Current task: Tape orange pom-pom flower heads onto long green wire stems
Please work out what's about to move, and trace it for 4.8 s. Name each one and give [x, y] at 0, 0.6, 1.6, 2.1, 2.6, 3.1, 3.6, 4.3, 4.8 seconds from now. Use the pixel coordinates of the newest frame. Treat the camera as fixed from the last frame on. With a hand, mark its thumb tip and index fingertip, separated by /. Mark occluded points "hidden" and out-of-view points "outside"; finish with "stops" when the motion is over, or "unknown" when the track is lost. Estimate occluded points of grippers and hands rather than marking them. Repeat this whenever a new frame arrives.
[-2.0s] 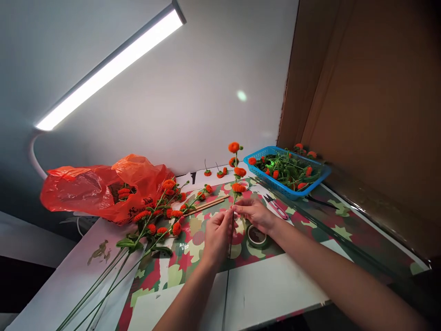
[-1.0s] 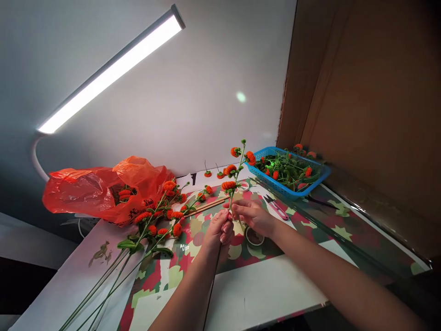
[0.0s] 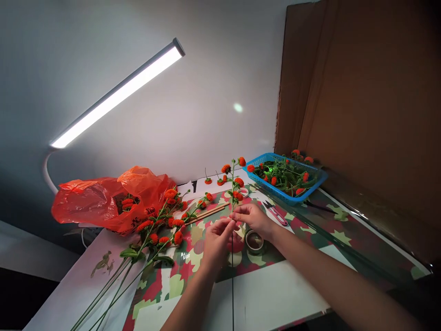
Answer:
green wire stem with orange flowers: [232, 216] [233, 218] [231, 224] [230, 223] [229, 225] [229, 225] [228, 225] [229, 227] [228, 230]
left hand: [236, 222]/[236, 224] [235, 223]/[235, 225] [229, 214]/[233, 215] [229, 215]/[228, 215] [229, 215]/[226, 223] [227, 216]/[225, 223] [229, 216]/[225, 224] [227, 215]/[227, 220] [230, 221]/[228, 226]
right hand: [230, 216]/[232, 220] [232, 218]/[233, 220] [227, 228]/[232, 226] [227, 227]/[234, 227] [226, 230]/[232, 231] [226, 230]/[233, 230] [225, 231]/[231, 231] [226, 232]/[232, 231] [226, 235]/[233, 234]

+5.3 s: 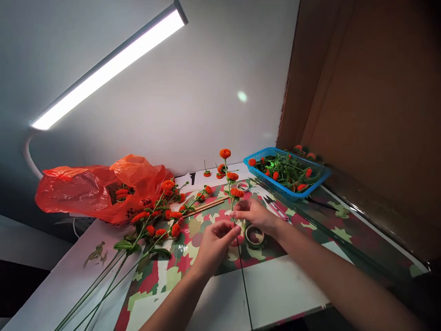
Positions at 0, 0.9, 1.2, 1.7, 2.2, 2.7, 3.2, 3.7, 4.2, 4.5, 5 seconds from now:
left hand: [240, 229]/[237, 233] [234, 224]/[239, 225] [236, 224]/[235, 227] [234, 223]/[238, 223] [234, 224]/[236, 227] [233, 225]/[235, 229] [234, 225]/[237, 227] [235, 225]/[237, 228] [234, 226]/[236, 229] [237, 227]/[238, 234] [237, 226]/[241, 229]

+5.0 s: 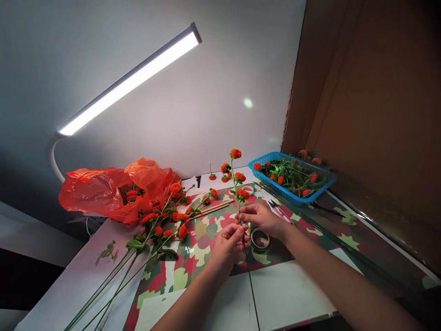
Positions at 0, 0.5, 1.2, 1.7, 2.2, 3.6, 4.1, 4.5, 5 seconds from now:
green wire stem with orange flowers: [240, 221] [245, 214] [247, 208] [246, 215] [244, 213] [240, 214] stops
orange pom-pom flower head: [212, 177] [212, 177] [209, 155] [239, 200] [243, 198] [237, 198] [236, 197] [242, 190] [237, 185]
left hand: [243, 228]/[247, 232] [206, 177]/[205, 166] [214, 168]/[216, 175] [241, 210]/[238, 211] [244, 214]/[240, 210] [242, 216]/[246, 219] [241, 214]/[243, 218] [243, 213]/[242, 221] [238, 215]/[238, 222]
right hand: [239, 217]/[238, 219] [244, 211]/[245, 214] [246, 205]/[246, 208] [242, 207]/[244, 211] [242, 206]/[245, 210] [240, 210]/[239, 215] [239, 210]/[237, 213] [243, 213]/[242, 214] [243, 214]/[238, 214]

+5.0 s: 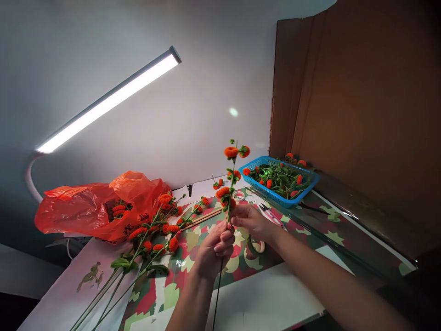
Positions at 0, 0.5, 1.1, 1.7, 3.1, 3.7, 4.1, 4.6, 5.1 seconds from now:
orange pom-pom flower head: [223, 193] [226, 190] [233, 200] [223, 201] hidden [222, 210] [229, 192] [229, 202] [223, 202]
roll of green floral tape: [256, 246] [250, 240] [250, 239] [251, 238] [251, 242] [252, 238] [252, 244] stops
left hand: [227, 223]/[228, 230] [232, 217]/[232, 222] [231, 218]/[233, 228] [227, 202]/[225, 199] [223, 220]/[222, 218] [238, 234]/[237, 237] [229, 228]/[233, 233] stops
right hand: [231, 221]/[228, 222] [230, 211]/[230, 212] [229, 215]/[230, 216] [228, 213]/[228, 216] [225, 226]/[229, 228] [227, 220]/[232, 223] [230, 219]/[228, 219] stops

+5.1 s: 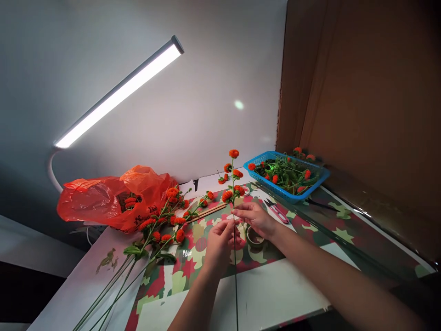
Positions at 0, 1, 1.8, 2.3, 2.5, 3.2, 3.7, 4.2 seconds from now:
orange pom-pom flower head: [227, 196] [241, 198] [230, 194] [242, 198] [228, 195] [242, 198] [231, 193] [226, 197]
right hand: [232, 212]/[233, 213] [231, 211]/[235, 214] [233, 215]/[232, 220] [231, 215]/[234, 220] [232, 219]/[233, 224] [231, 220]/[234, 225] [231, 218]/[229, 221] [229, 221]/[230, 223]

